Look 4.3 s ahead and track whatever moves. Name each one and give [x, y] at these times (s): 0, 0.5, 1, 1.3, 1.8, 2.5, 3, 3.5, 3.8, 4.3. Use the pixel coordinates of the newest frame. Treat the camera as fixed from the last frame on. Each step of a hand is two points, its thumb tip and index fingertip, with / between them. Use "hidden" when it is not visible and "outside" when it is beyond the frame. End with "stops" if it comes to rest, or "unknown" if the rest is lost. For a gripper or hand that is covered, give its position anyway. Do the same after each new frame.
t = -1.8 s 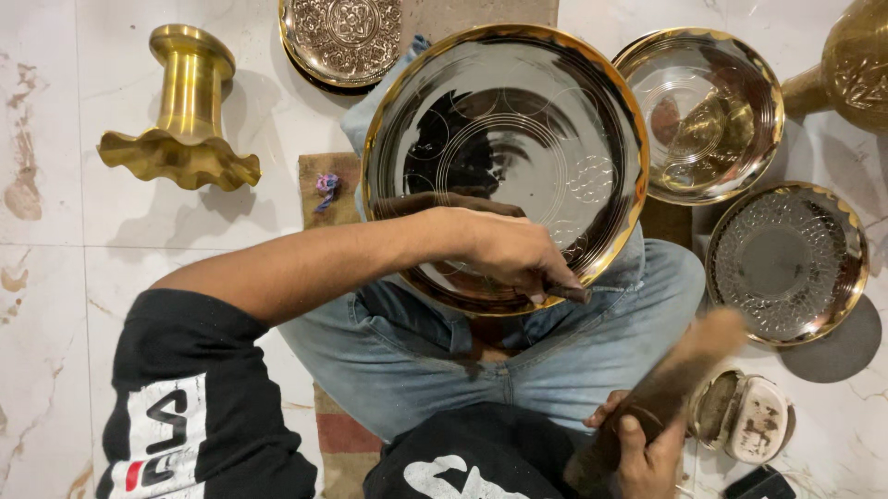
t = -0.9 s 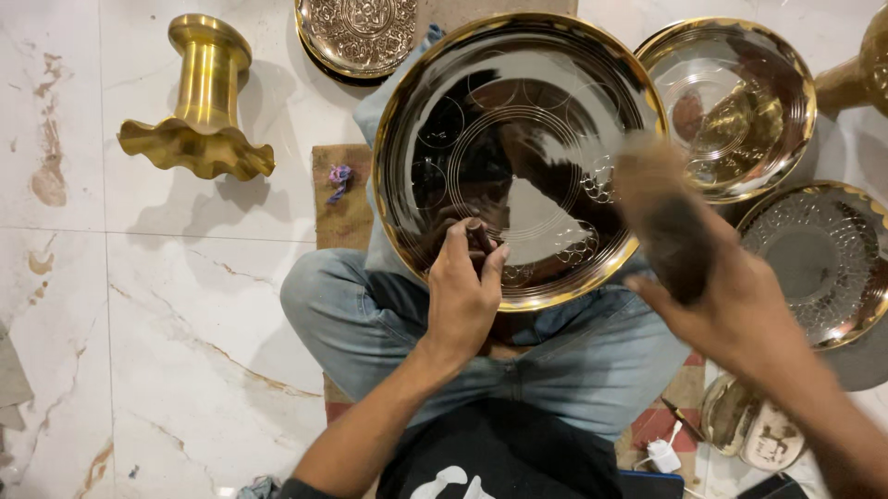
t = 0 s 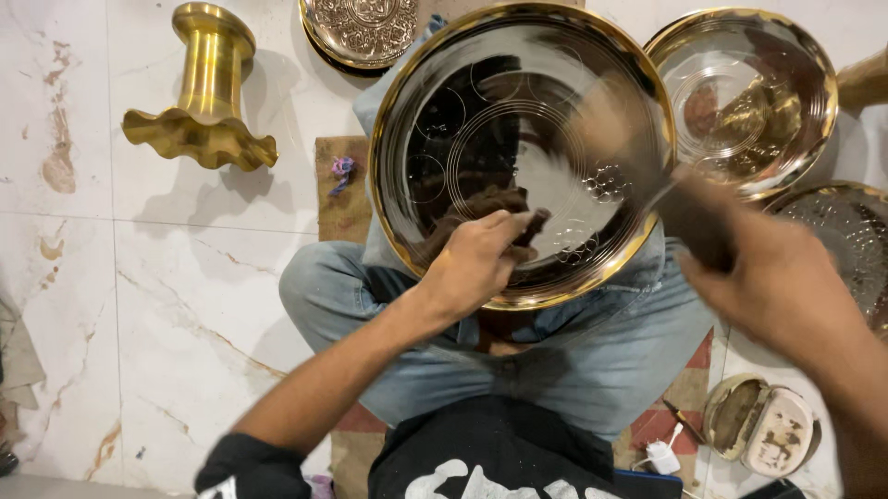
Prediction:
small engraving chisel: [531, 229] [559, 268] [583, 257] [582, 271] [566, 255] [470, 243] [492, 238] [551, 257] [565, 297] [574, 264]
long wooden striking stick: [673, 201] [684, 341] [659, 363] [692, 344] [721, 301] [651, 188] [628, 186] [657, 311] [702, 367] [672, 340]
left hand: [530, 254]/[537, 216] [539, 298]/[580, 278] [558, 283]/[600, 253] [559, 294]/[606, 267] [547, 277]/[584, 244] [496, 248]/[468, 222] [508, 256]/[498, 223] [540, 290]/[566, 259] [535, 314]/[581, 300] [553, 288]/[595, 259]
right hand: [680, 259]/[694, 204] [629, 354]/[694, 328] [612, 373]/[668, 352] [635, 365]/[714, 327] [670, 325]/[733, 279] [682, 204]/[596, 150] [646, 215]/[591, 139] [649, 340]/[673, 279] [632, 362]/[667, 365] [630, 365]/[699, 316]

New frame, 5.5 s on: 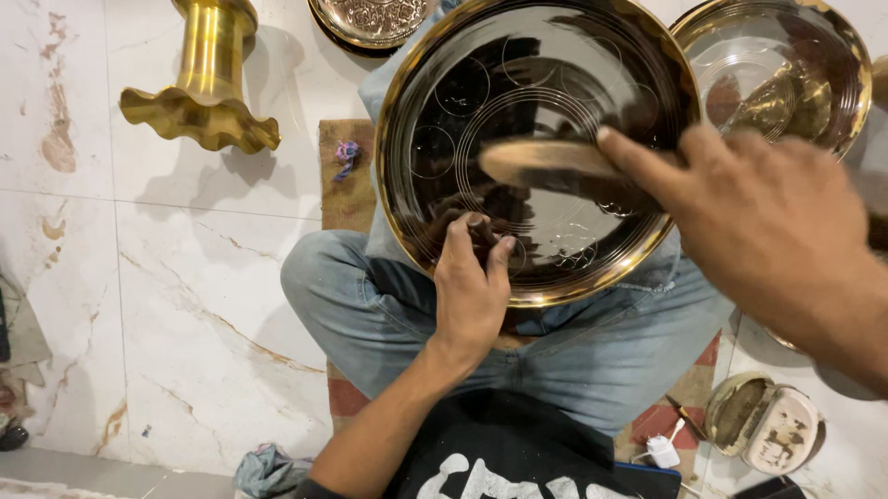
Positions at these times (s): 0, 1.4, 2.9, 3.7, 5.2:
small engraving chisel: [480, 236] [574, 252] [519, 206] [471, 229] [364, 144]
long wooden striking stick: [659, 177] [716, 311] [706, 171] [611, 166] [665, 329]
left hand: [509, 239]/[480, 217] [553, 279]/[584, 250] [528, 228]/[530, 188] [499, 225]/[479, 220] [389, 142]/[370, 126]
right hand: [688, 193]/[616, 137] [648, 325]/[705, 307] [704, 220]/[731, 114] [657, 169]/[553, 114] [620, 343]/[658, 311]

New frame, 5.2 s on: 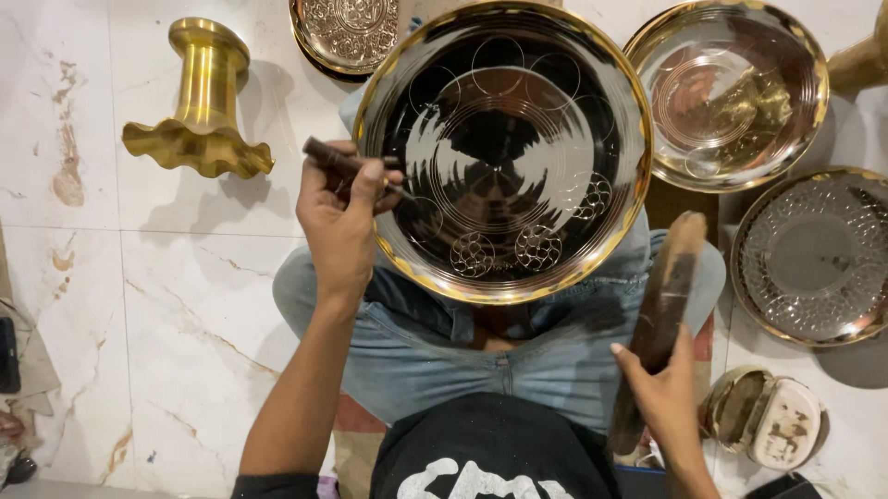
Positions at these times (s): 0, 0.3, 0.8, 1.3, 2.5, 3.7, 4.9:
small engraving chisel: [350, 165] [358, 179] [361, 181] [361, 187] [546, 222] [475, 220] [471, 215]
long wooden striking stick: [658, 330] [643, 332] [640, 330] [638, 329] [682, 311] [631, 177] [607, 171]
left hand: [373, 162]/[355, 148] [374, 179]/[360, 164] [380, 181]/[366, 166] [379, 184]/[365, 169] [531, 251]/[572, 219] [492, 220]/[478, 207] [491, 217]/[476, 206]
right hand: [615, 346]/[650, 312] [608, 346]/[641, 314] [605, 342]/[642, 304] [605, 339]/[642, 300] [629, 343]/[700, 297] [652, 172]/[541, 124] [646, 178]/[547, 130]

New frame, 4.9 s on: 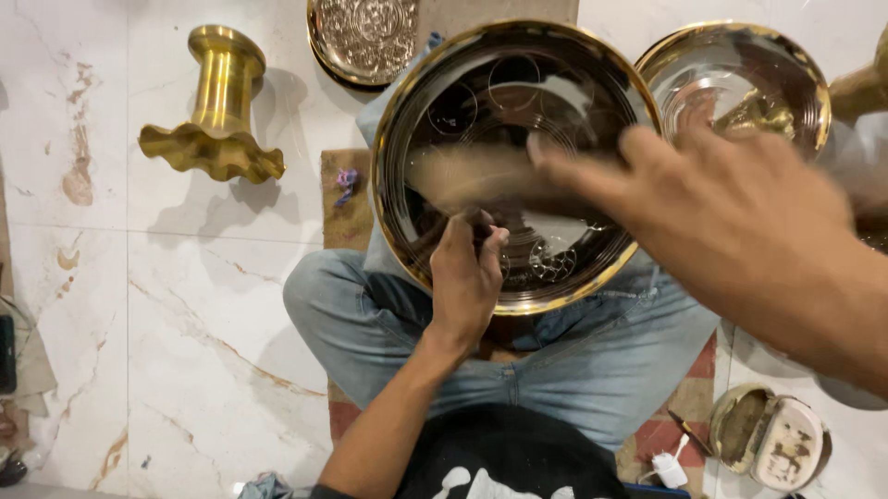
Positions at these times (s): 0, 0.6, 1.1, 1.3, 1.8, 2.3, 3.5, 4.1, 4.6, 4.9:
small engraving chisel: [480, 226] [516, 226] [489, 186] [548, 221] [569, 247] [575, 252] [388, 187] [386, 237] [421, 243] [444, 224]
long wooden striking stick: [617, 187] [647, 218] [679, 232] [729, 265] [717, 308] [646, 367] [665, 219] [697, 348] [756, 342] [711, 334]
left hand: [499, 229]/[486, 217] [511, 247]/[525, 216] [509, 205]/[497, 174] [542, 249]/[564, 204] [541, 262]/[592, 232] [543, 266]/[595, 247] [424, 188]/[407, 173] [406, 238]/[392, 222] [455, 253]/[436, 222] [471, 216]/[452, 197]
right hand: [655, 196]/[560, 146] [691, 257]/[649, 183] [659, 278]/[698, 180] [636, 297]/[709, 248] [651, 333]/[724, 292] [603, 386]/[683, 345] [664, 271]/[685, 157] [639, 356]/[673, 345] [672, 338]/[745, 326] [645, 336]/[698, 322]

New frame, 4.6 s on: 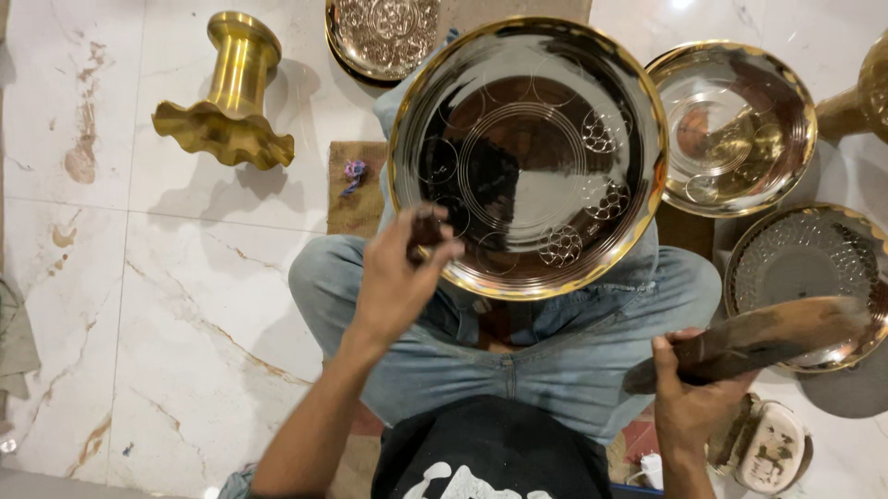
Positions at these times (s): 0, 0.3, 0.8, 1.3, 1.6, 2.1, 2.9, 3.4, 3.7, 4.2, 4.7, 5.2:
small engraving chisel: [425, 236] [448, 218] [556, 193] [576, 224] [574, 225] [566, 223] [552, 229] [480, 235] [489, 229] [554, 217] [577, 240] [563, 229]
long wooden striking stick: [742, 347] [700, 339] [673, 307] [715, 292] [702, 280] [663, 289] [683, 238] [659, 209] [645, 201] [668, 322] [720, 314] [711, 256]
left hand: [457, 247]/[440, 216] [474, 212]/[457, 191] [555, 218]/[581, 170] [549, 246]/[599, 212] [549, 251]/[598, 212] [547, 248]/[585, 222] [543, 252]/[570, 216] [505, 239]/[485, 235] [511, 236]/[490, 220] [553, 229]/[583, 208] [551, 263]/[599, 234] [548, 252]/[581, 216]
right hand: [662, 342]/[732, 332] [636, 340]/[687, 327] [628, 331]/[694, 294] [661, 303]/[701, 282] [659, 301]/[701, 263] [657, 321]/[682, 248] [669, 275]/[703, 190] [642, 201]/[531, 152] [650, 230]/[570, 151] [648, 352]/[693, 287] [662, 339]/[756, 301] [666, 292]/[735, 233]

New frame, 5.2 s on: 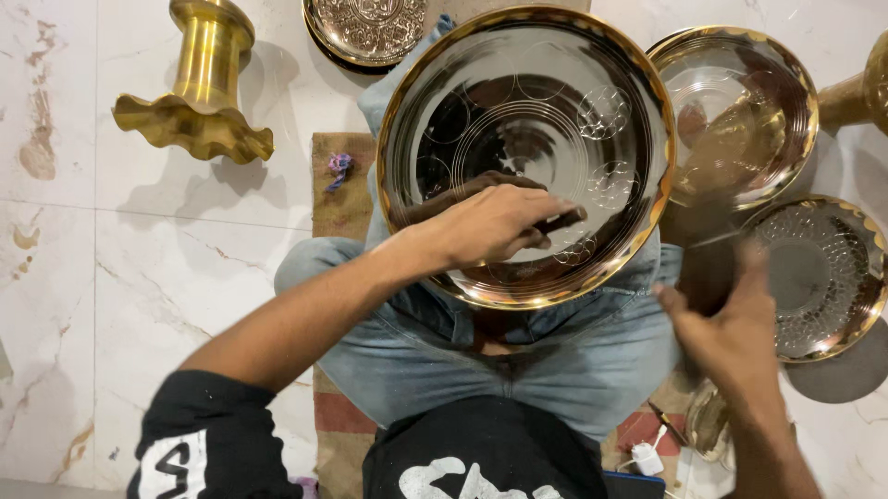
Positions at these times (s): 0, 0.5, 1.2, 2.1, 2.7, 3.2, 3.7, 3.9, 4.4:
small engraving chisel: [558, 222] [475, 227] [465, 228] [541, 215] [537, 207] [549, 230] [518, 220] [482, 227] [469, 241]
long wooden striking stick: [708, 249] [627, 182] [568, 154] [682, 244] [704, 271] [677, 277] [671, 199] [600, 181] [620, 209]
left hand: [542, 245]/[576, 208] [498, 230]/[475, 213] [489, 225]/[466, 221] [521, 234]/[556, 198] [541, 236]/[550, 190] [541, 256]/[567, 218] [520, 243]/[529, 201] [501, 243]/[483, 219] [496, 238]/[472, 232]
right hand: [661, 286]/[733, 226] [656, 197]/[568, 156] [609, 198]/[561, 92] [709, 289]/[683, 198] [659, 302]/[731, 239] [668, 301]/[689, 244] [655, 250]/[676, 178] [670, 216]/[583, 153] [633, 227]/[541, 173]

